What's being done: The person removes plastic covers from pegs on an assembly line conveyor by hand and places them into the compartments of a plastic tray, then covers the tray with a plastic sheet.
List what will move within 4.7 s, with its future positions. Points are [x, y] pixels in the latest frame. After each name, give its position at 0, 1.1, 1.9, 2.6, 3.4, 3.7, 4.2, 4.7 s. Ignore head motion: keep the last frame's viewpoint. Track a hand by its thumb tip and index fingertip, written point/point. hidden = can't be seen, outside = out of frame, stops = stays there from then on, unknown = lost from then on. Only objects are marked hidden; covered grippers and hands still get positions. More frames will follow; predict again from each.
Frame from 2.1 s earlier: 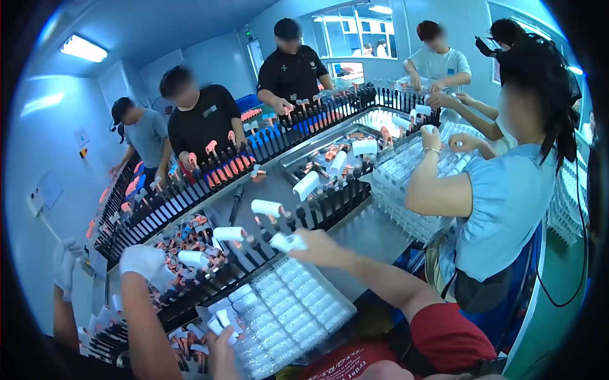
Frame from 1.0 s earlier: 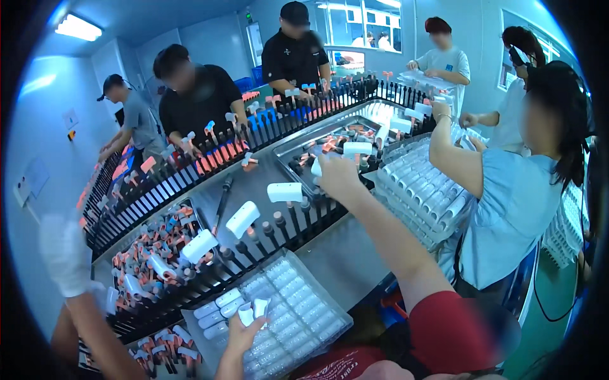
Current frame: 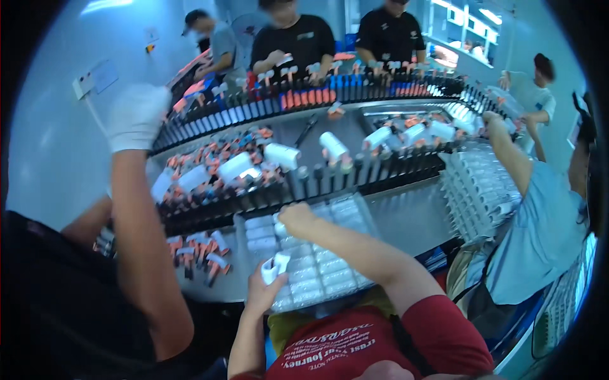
bunch of white plastic covers: [275, 268] [294, 253] [344, 215] [353, 225] [242, 238] [207, 240] [410, 142] [397, 127]
bunch of white plastic covers: [281, 224] [395, 221] [399, 219] [393, 221] [404, 219] [397, 221] stops
left hand: [285, 276]/[277, 264] [304, 265]/[297, 248] [349, 218]/[350, 214] [355, 234]/[353, 219] [210, 271]/[205, 267] [215, 253]/[213, 250] [413, 159]/[413, 150] [400, 144]/[392, 139]
right hand: [288, 226]/[285, 222] [396, 221]/[398, 219] [398, 220]/[401, 216] [394, 223]/[396, 219] [403, 219]/[406, 214] [394, 221]/[399, 219] [392, 222]/[397, 219] [391, 225]/[395, 218]

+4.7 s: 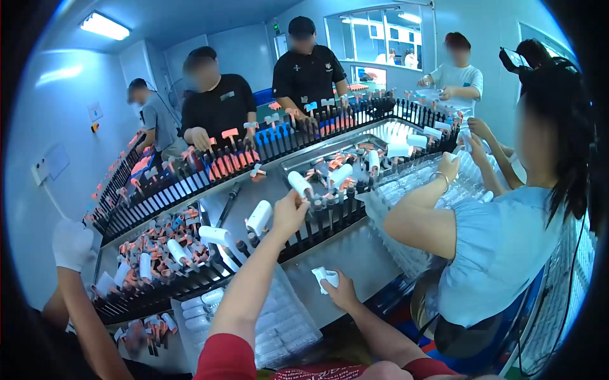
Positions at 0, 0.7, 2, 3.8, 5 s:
bunch of white plastic covers: [301, 185] [237, 226] [262, 306] [260, 278] [264, 281]
bunch of white plastic covers: [325, 278] [325, 279] [326, 276] [332, 275] [409, 143]
left hand: [306, 202]/[299, 198] [246, 241]/[240, 236] [268, 316]/[261, 301] [269, 283]/[268, 283] [271, 287]/[269, 283]
right hand: [321, 282]/[327, 273] [322, 283]/[327, 275] [322, 280]/[330, 269] [330, 276]/[335, 268] [399, 139]/[409, 142]

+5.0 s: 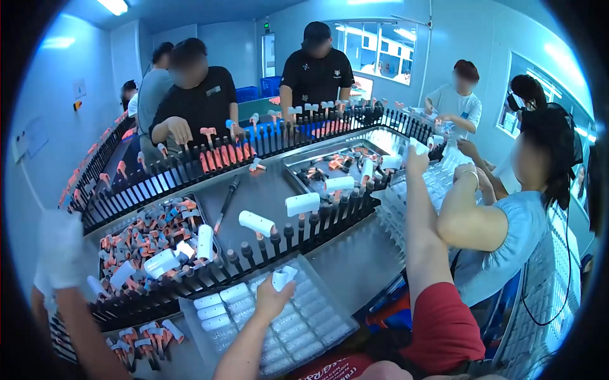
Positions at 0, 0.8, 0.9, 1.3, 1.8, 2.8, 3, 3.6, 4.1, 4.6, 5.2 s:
bunch of white plastic covers: [284, 277] [282, 279] [282, 279] [283, 277] [262, 297] [202, 348] [206, 341] [283, 250] [341, 173] [308, 200] [204, 289]
bunch of white plastic covers: [417, 148] [366, 156] [359, 165] [337, 176] [305, 195] [225, 292] [247, 284] [340, 254] [352, 273] [353, 272] [360, 267]
left hand: [293, 283]/[288, 280] [292, 285]/[287, 280] [292, 285]/[287, 280] [293, 283]/[286, 278] [272, 309]/[258, 298] [214, 348]/[203, 342] [218, 342]/[206, 336] [287, 264]/[278, 242] [337, 181]/[336, 168] [301, 218]/[302, 201] [204, 299]/[200, 287]
right hand: [410, 143]/[416, 148] [367, 161]/[371, 156] [362, 168]/[368, 157] [337, 183]/[343, 169] [309, 204]/[309, 186] [236, 292]/[231, 286] [257, 293]/[250, 277] [339, 266]/[340, 251] [349, 279]/[351, 272] [351, 279]/[353, 270] [358, 270]/[357, 267]

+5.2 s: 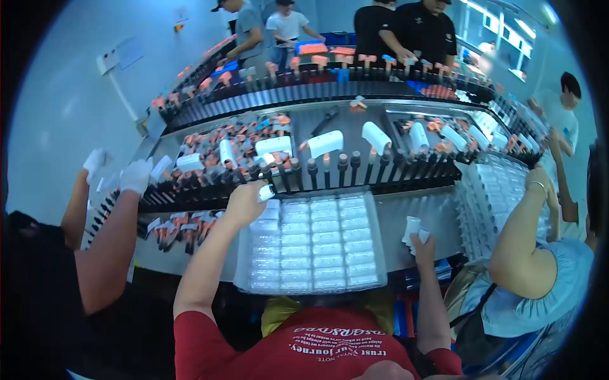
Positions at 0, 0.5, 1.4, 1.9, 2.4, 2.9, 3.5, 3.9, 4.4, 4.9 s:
bunch of white plastic covers: [266, 193] [262, 220] [263, 225] [263, 226] [263, 222] [267, 211] [459, 129] [464, 136] [428, 140] [262, 201]
bunch of white plastic covers: [415, 233] [425, 213] [459, 131] [404, 138] [373, 203] [381, 215] [397, 226] [393, 226] [392, 228] [408, 222]
left hand: [263, 201]/[265, 190] [255, 229]/[259, 216] [263, 234]/[263, 221] [261, 235]/[261, 221] [260, 234]/[258, 220] [266, 220]/[264, 203] [450, 136]/[454, 121] [459, 140]/[463, 127] [418, 147]/[424, 133] [260, 210]/[263, 194]
right hand: [412, 234]/[413, 231] [421, 217]/[425, 214] [447, 135]/[461, 134] [403, 147]/[412, 137] [362, 208]/[370, 199] [372, 218]/[379, 208] [389, 226]/[394, 219] [386, 228]/[392, 220] [384, 228]/[390, 220] [397, 221]/[401, 216]

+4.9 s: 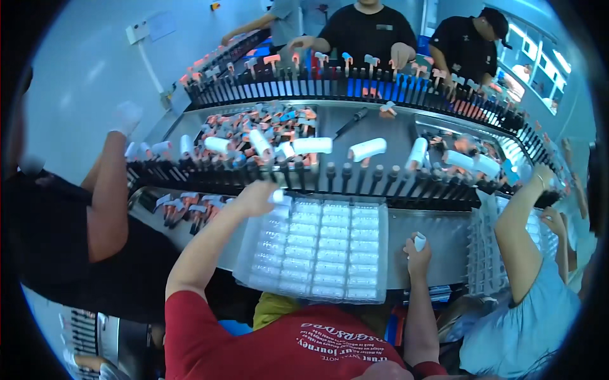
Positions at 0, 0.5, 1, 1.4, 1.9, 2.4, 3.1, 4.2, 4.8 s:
bunch of white plastic covers: [277, 197] [279, 208] [279, 225] [299, 226] [342, 231] [427, 157] [386, 149] [268, 229] [261, 237]
bunch of white plastic covers: [419, 242] [476, 199] [443, 148] [406, 149] [356, 227] [429, 249] [424, 258] [458, 158] [388, 154]
left hand: [273, 205]/[279, 189] [274, 218]/[278, 197] [286, 238]/[286, 211] [303, 245]/[305, 216] [348, 253]/[350, 226] [427, 173]/[421, 150] [378, 154]/[376, 139] [276, 225]/[278, 222] [245, 220]/[262, 219]
right hand: [408, 239]/[413, 235] [481, 185]/[475, 186] [441, 151]/[452, 161] [397, 155]/[412, 147] [342, 239]/[351, 220] [427, 247]/[433, 245] [421, 260]/[431, 256] [456, 159]/[456, 163] [383, 170]/[400, 156]

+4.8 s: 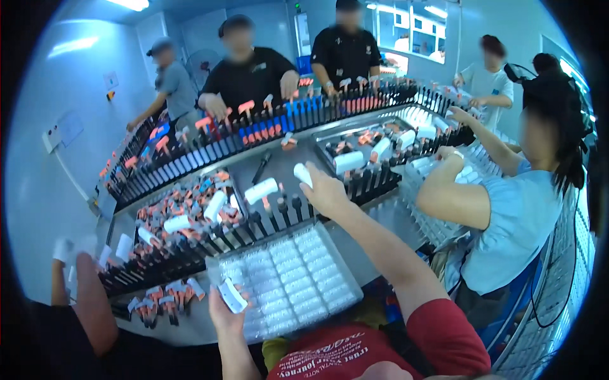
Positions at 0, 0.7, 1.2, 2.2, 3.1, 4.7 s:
bunch of white plastic covers: [232, 295] [208, 314] [210, 310] [215, 300] [308, 170] [299, 282]
bunch of white plastic covers: [304, 175] hidden hidden hidden [341, 287] [332, 286]
clear molded plastic tray sheet: [285, 280] [285, 277] [560, 164] hidden hidden hidden
left hand: [211, 287]/[225, 280] [202, 305]/[197, 298] [212, 276]/[207, 268] [222, 296]/[218, 288] [318, 177]/[307, 165] [297, 286]/[294, 279]
right hand: [305, 190]/[314, 172] [327, 245]/[327, 240] unknown

